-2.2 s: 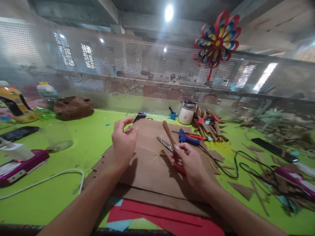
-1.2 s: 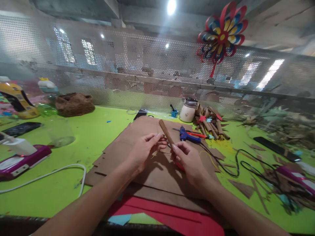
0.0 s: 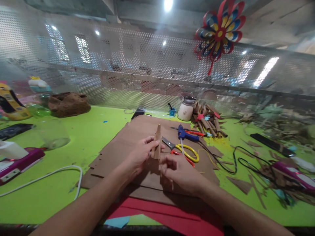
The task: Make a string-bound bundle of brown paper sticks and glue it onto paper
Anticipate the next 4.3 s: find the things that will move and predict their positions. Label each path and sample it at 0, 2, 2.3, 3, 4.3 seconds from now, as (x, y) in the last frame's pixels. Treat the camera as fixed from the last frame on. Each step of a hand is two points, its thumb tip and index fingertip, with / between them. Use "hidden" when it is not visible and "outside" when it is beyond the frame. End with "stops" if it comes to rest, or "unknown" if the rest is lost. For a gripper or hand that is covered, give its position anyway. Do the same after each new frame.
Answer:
blue hot glue gun: (185, 134) (184, 137) (185, 138) (193, 131) (185, 132)
right hand: (162, 171)/(159, 169) (185, 144)/(183, 151) (185, 143)/(185, 152) (189, 137)/(191, 139) (180, 139)/(184, 146)

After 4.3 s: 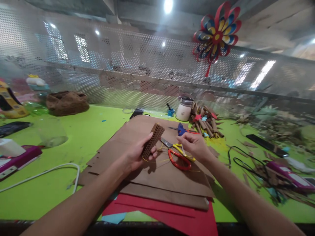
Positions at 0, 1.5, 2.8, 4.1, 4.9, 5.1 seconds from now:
brown paper stick bundle tied with yellow string: (153, 142) (161, 151) (165, 143) (152, 133) (147, 132) (139, 127)
left hand: (155, 136)/(162, 140) (162, 150)/(166, 155) (162, 144)/(163, 139) (156, 134)/(155, 135) (149, 133)/(153, 134) (140, 127)/(145, 128)
right hand: (178, 139)/(181, 146) (186, 136)/(187, 138) (177, 142)/(175, 140) (162, 150)/(163, 141) (151, 165)/(152, 174) (160, 185)/(161, 185)

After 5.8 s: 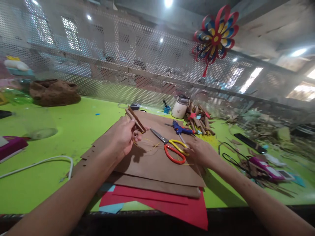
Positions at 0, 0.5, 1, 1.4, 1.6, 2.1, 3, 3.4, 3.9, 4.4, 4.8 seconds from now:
brown paper stick bundle tied with yellow string: (136, 121) (140, 126) (138, 124) (137, 123) (138, 123) (137, 124) stops
scissors with red and yellow handles: (170, 146) (165, 146) (168, 144) (168, 145) (168, 145) (167, 146) (165, 148) stops
left hand: (136, 120)/(139, 122) (142, 126)/(145, 129) (139, 124)/(142, 126) (139, 124)/(141, 125) (139, 124)/(142, 127) (140, 125)/(142, 125) (141, 127)/(144, 129) stops
right hand: (185, 149)/(187, 149) (172, 151)/(169, 141) (176, 154)/(172, 141) (175, 156)/(171, 143) (174, 157)/(169, 145) (174, 157)/(170, 146) (173, 157)/(170, 146) (172, 158)/(168, 147) (171, 158)/(166, 149) (172, 157)/(169, 145) (174, 158)/(169, 146)

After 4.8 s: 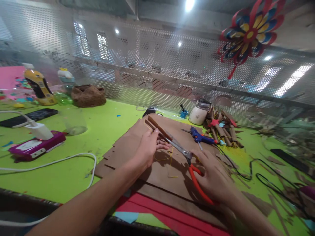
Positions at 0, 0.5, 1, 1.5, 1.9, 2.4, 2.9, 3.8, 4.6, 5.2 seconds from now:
brown paper stick bundle tied with yellow string: (158, 129) (159, 130) (160, 131) (162, 133) (162, 133) (163, 135) (163, 136) (165, 137) stops
left hand: (160, 131)/(163, 132) (161, 132)/(163, 132) (160, 132)/(163, 133) (163, 134)/(165, 135) (164, 135)/(165, 136) (165, 136)/(166, 137) stops
right hand: (195, 169)/(189, 154) (193, 168)/(187, 157) (195, 170)/(188, 156) (194, 168)/(188, 157) (194, 169)/(188, 157) (191, 167)/(186, 155) (190, 168)/(186, 156) (188, 167)/(185, 155) stops

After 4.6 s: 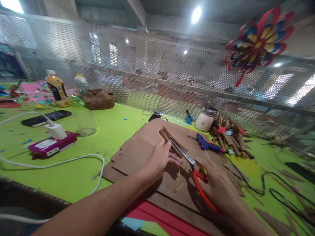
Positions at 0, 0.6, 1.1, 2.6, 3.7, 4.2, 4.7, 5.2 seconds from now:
brown paper stick bundle tied with yellow string: (171, 143) (172, 143) (176, 145) (180, 151) (179, 152) (179, 153) (177, 145) (188, 161)
scissors with red and yellow handles: (194, 166) (194, 166) (195, 165) (196, 167) (202, 169) (204, 167) (193, 170) (201, 177)
left hand: (172, 142)/(174, 144) (173, 143)/(174, 144) (178, 147)/(181, 148) (181, 150)/(183, 152) (181, 149)/(183, 153) (182, 150)/(183, 154) (176, 142)/(183, 142) (192, 154)/(201, 159)
right hand: (196, 174)/(192, 161) (195, 173)/(191, 164) (194, 173)/(190, 160) (195, 175)/(192, 162) (198, 170)/(197, 178) (198, 169)/(193, 164) (195, 171)/(193, 166) (199, 162)/(186, 155)

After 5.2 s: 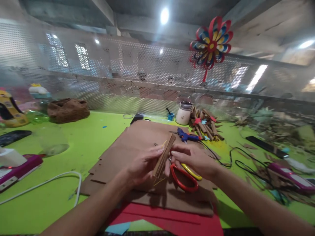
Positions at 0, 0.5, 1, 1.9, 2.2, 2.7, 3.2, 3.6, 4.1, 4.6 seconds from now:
brown paper stick bundle tied with yellow string: (164, 157) (164, 157) (174, 157) (162, 156) (161, 157) (161, 157) (163, 157) (164, 162) stops
left hand: (166, 150)/(175, 152) (164, 153)/(172, 154) (159, 142)/(160, 146) (169, 152)/(171, 149) (168, 153)/(168, 150) (166, 151)/(167, 150) (169, 152)/(169, 151) (172, 156)/(173, 152) (172, 157)/(176, 152) (174, 158)/(175, 156)
right hand: (171, 156)/(163, 152) (172, 151)/(166, 139) (176, 144)/(175, 145) (168, 152)/(166, 151) (167, 152)/(166, 152) (166, 154)/(165, 153) (168, 158)/(168, 158) (170, 156)/(171, 155) (171, 153)/(173, 157) (172, 154)/(174, 158)

